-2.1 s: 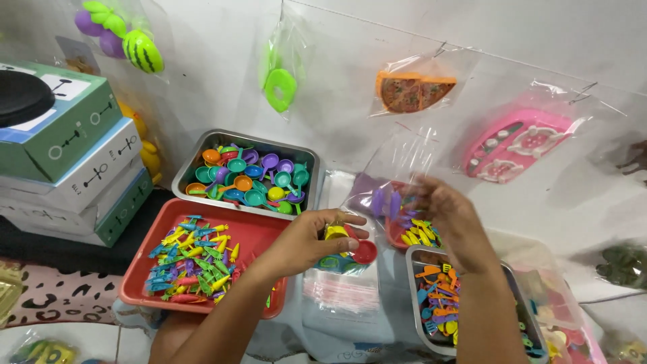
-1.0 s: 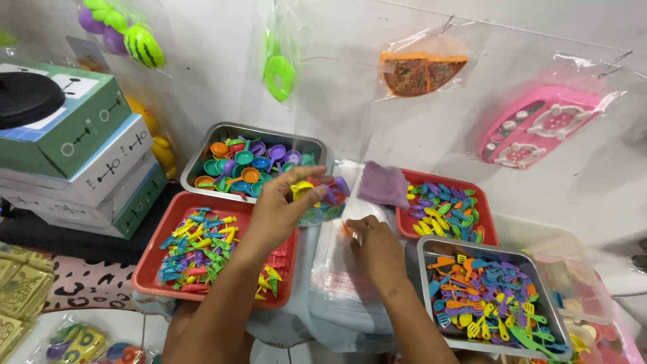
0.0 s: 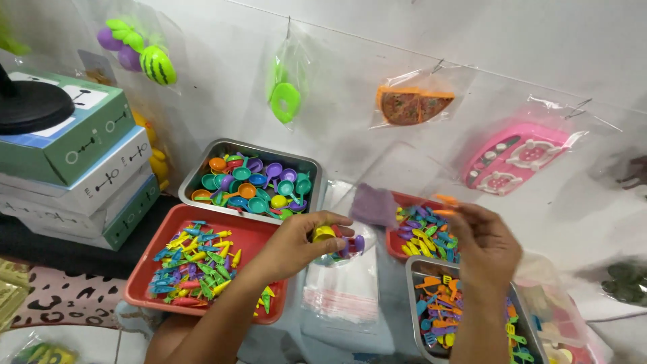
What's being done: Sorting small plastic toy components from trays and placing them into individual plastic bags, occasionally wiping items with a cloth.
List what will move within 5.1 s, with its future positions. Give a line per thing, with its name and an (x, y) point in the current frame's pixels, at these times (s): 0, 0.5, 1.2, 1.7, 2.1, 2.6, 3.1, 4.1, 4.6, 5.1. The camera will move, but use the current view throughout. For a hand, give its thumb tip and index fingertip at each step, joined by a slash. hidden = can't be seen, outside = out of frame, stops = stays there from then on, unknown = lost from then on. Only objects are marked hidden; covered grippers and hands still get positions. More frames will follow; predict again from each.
clear plastic bag with blue toy stove set: (362, 217) (390, 248) (381, 236) (369, 226) (363, 238) (356, 242) (355, 253) (362, 244) stops
small purple toy vegetables: (353, 245) (368, 272) (361, 266) (366, 251) (367, 255) (357, 259) (360, 260) (369, 236) (365, 229) (371, 233)
small orange toy carrots: (445, 205) (468, 219) (375, 257) (377, 243) (373, 247) (366, 253) (368, 253) (380, 225) (377, 220) (382, 224)
left hand: (343, 245)/(351, 221) (359, 271)/(369, 252) (358, 262)/(365, 242) (359, 252)/(363, 227) (349, 237)/(356, 230) (344, 235)/(350, 227) (353, 249)/(335, 195) (357, 249)/(355, 234) (353, 236)/(355, 229) (355, 230)/(359, 225)
right hand: (452, 218)/(462, 206) (474, 230)/(488, 217) (464, 224)/(442, 201) (386, 241)/(386, 232) (390, 242)/(388, 239) (387, 247)/(385, 242) (388, 245)/(399, 219) (446, 229)/(390, 221) (375, 259)/(378, 228) (379, 245)/(407, 208)

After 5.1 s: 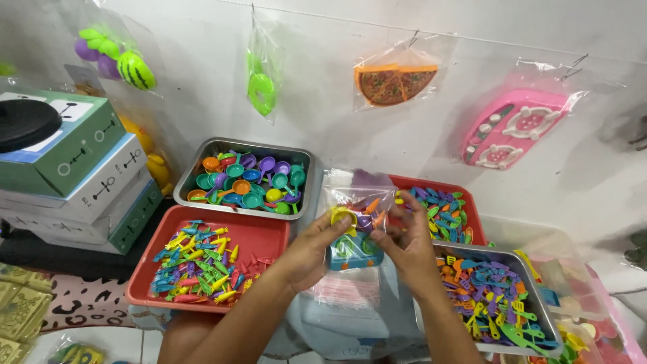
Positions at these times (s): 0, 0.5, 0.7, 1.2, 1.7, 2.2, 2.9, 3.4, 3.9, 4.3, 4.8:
clear plastic bag with blue toy stove set: (357, 229) (358, 216) (360, 219) (358, 217) (360, 224) (320, 186) outside outside outside outside outside
small purple toy vegetables: (364, 221) hidden hidden hidden (369, 221) (321, 191) outside outside hidden hidden hidden
small orange toy carrots: (375, 211) hidden hidden hidden (378, 208) (341, 174) outside outside hidden hidden hidden
left hand: (346, 220)/(352, 214) (356, 232)/(359, 206) (362, 235)/(363, 207) (363, 237)/(357, 196) (346, 226)/(347, 194) (303, 227)/(301, 207) outside outside outside outside outside
right hand: (372, 233)/(402, 193) (349, 265)/(354, 205) (356, 269)/(355, 207) (339, 264)/(360, 197) (379, 234)/(377, 226) (391, 230)/(372, 209) (322, 264)/(308, 265) outside/(157, 353) outside outside outside

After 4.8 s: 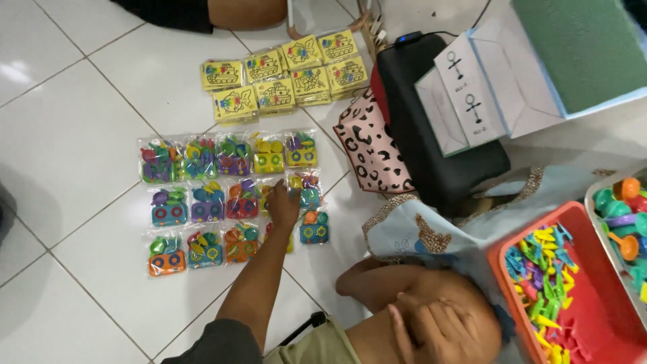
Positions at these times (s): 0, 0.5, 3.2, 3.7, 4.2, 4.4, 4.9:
left hand: (298, 191)/(283, 180) (458, 320)/(474, 292) unknown
right hand: (394, 309)/(402, 306) outside outside outside outside outside outside

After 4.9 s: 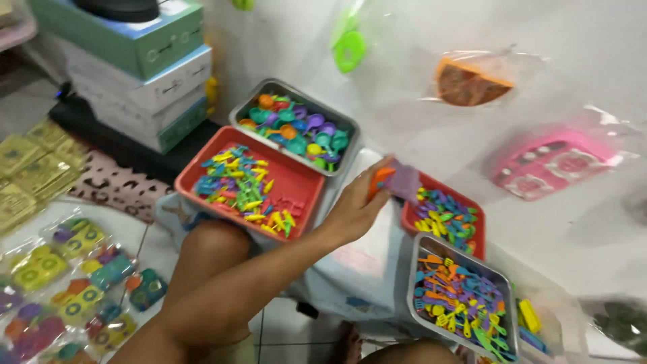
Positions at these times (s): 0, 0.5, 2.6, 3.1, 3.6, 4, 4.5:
orange toy stove: (380, 180) (405, 157) (410, 105) (386, 184) (365, 184) hidden hidden
purple cloth: (402, 181) (410, 141) (435, 118) (427, 189) (484, 175) (386, 161) (397, 159)
left hand: (386, 194)/(391, 161) (397, 153)/(407, 148) (424, 118)/(431, 102) (417, 178)/(426, 170) (377, 138)/(395, 147) (364, 125)/(393, 124) (367, 140)/(396, 148)
right hand: (370, 244)/(367, 224) (435, 200)/(434, 175) unknown

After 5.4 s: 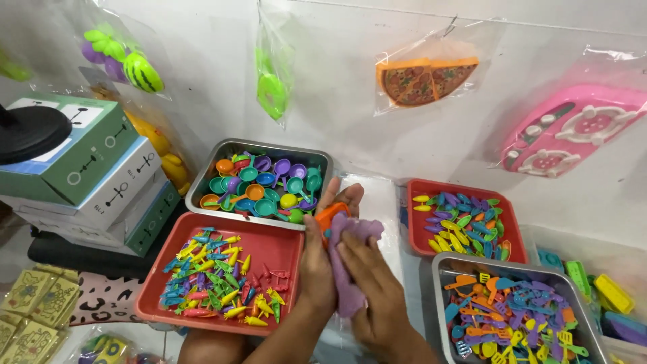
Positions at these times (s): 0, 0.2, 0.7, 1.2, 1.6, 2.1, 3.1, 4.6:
orange toy stove: (334, 224) (337, 224) (327, 226) (350, 238) (364, 256) (381, 278) (349, 237) (376, 226)
purple cloth: (351, 259) (347, 265) (344, 270) (373, 247) (364, 255) (403, 255) (413, 259) (375, 259)
left hand: (306, 218)/(336, 181) (308, 217)/(340, 179) (289, 207)/(326, 173) (332, 218)/(373, 192) (323, 215)/(370, 193) (363, 241)/(378, 212) (341, 211)/(359, 196) (354, 215)/(389, 202)
right hand: (354, 299)/(343, 243) (354, 302)/(339, 255) (346, 312)/(335, 265) (367, 282)/(365, 232) (356, 291)/(345, 247) (393, 252)/(390, 239) (434, 244)/(417, 232) (376, 276)/(374, 252)

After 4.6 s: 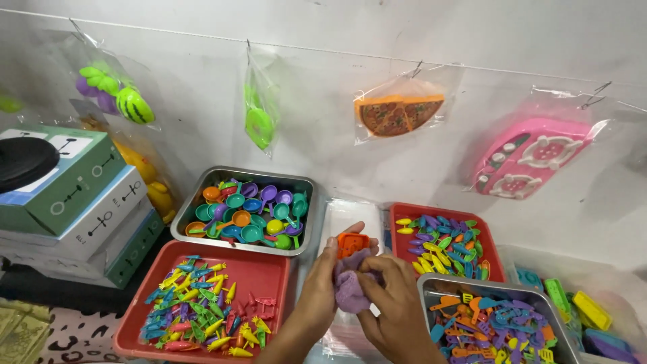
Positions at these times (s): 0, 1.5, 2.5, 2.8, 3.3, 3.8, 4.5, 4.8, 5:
orange toy stove: (353, 251) (339, 253) (332, 252) (334, 254) (348, 256) (355, 256) (354, 266) (349, 259) (341, 256)
purple cloth: (354, 283) (350, 285) (349, 295) (348, 293) (361, 276) (351, 288) (387, 269) (362, 276) (357, 286)
left hand: (332, 241)/(365, 227) (315, 234)/(350, 220) (305, 231)/(340, 215) (308, 230)/(345, 217) (326, 238)/(358, 227) (337, 243)/(368, 235) (340, 241)/(370, 232) (331, 238)/(361, 227) (327, 237)/(350, 221)
right hand: (355, 300)/(352, 276) (360, 299)/(353, 273) (355, 306)/(343, 277) (356, 308)/(338, 283) (365, 292)/(356, 259) (356, 299)/(348, 276) (385, 278)/(388, 257) (362, 293)/(359, 266) (366, 294)/(358, 271)

